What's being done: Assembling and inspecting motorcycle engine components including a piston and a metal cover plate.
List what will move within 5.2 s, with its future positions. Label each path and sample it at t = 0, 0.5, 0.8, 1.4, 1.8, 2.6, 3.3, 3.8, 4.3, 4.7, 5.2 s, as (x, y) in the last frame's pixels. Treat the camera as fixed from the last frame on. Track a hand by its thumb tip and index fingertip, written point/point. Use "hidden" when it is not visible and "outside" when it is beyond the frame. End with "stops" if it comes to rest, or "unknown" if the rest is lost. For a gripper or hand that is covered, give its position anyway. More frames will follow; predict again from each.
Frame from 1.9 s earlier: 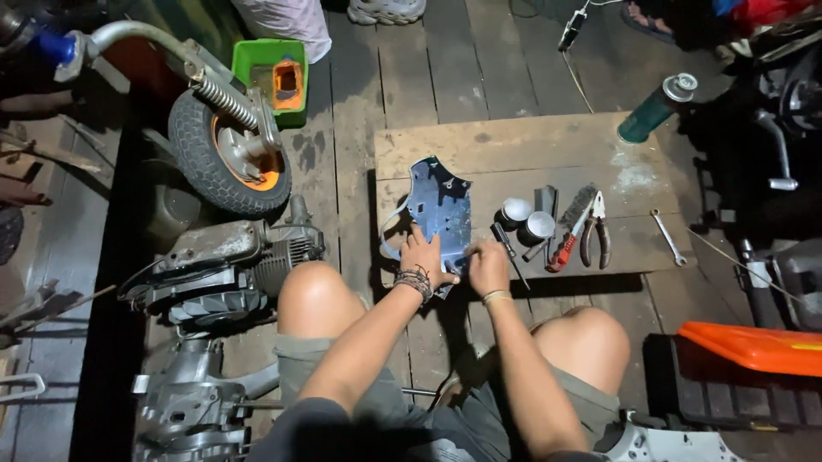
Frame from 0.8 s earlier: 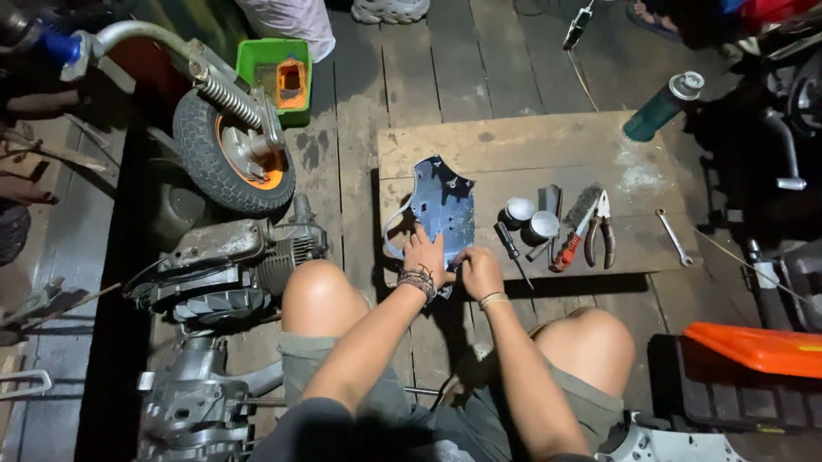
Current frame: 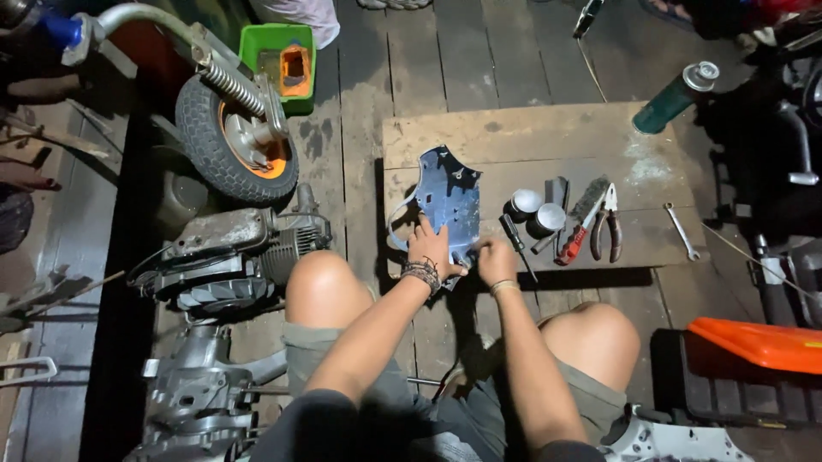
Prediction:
right hand: (487, 251)/(479, 251) (479, 251)/(473, 249) (491, 247)/(482, 247) (490, 251)/(486, 248) (496, 247)/(488, 246) (485, 252)/(476, 252) (486, 248)/(481, 248) (497, 247)/(495, 242) (495, 251)/(489, 249) (498, 249)/(488, 247) (488, 255)/(477, 255)

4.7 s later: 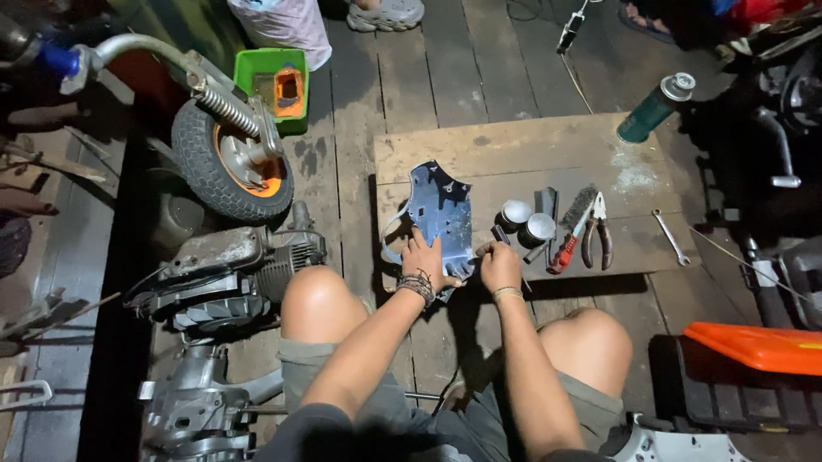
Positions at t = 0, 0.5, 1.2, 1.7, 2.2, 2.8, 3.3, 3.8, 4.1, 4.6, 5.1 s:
small thin metal scraping tool: (479, 257) (469, 260) (477, 254) (463, 266) (476, 254) (459, 262) (477, 254) (464, 259) (479, 253) (461, 260) (468, 257)
right hand: (490, 256)/(480, 255) (481, 263)/(470, 263) (485, 257)/(480, 255) (474, 264)/(465, 262) (487, 255)/(478, 254) (466, 262)/(463, 259) (491, 253)/(480, 255) (474, 259)/(467, 258) (491, 253)/(483, 252) (471, 261)/(461, 262) (477, 260)/(466, 260)

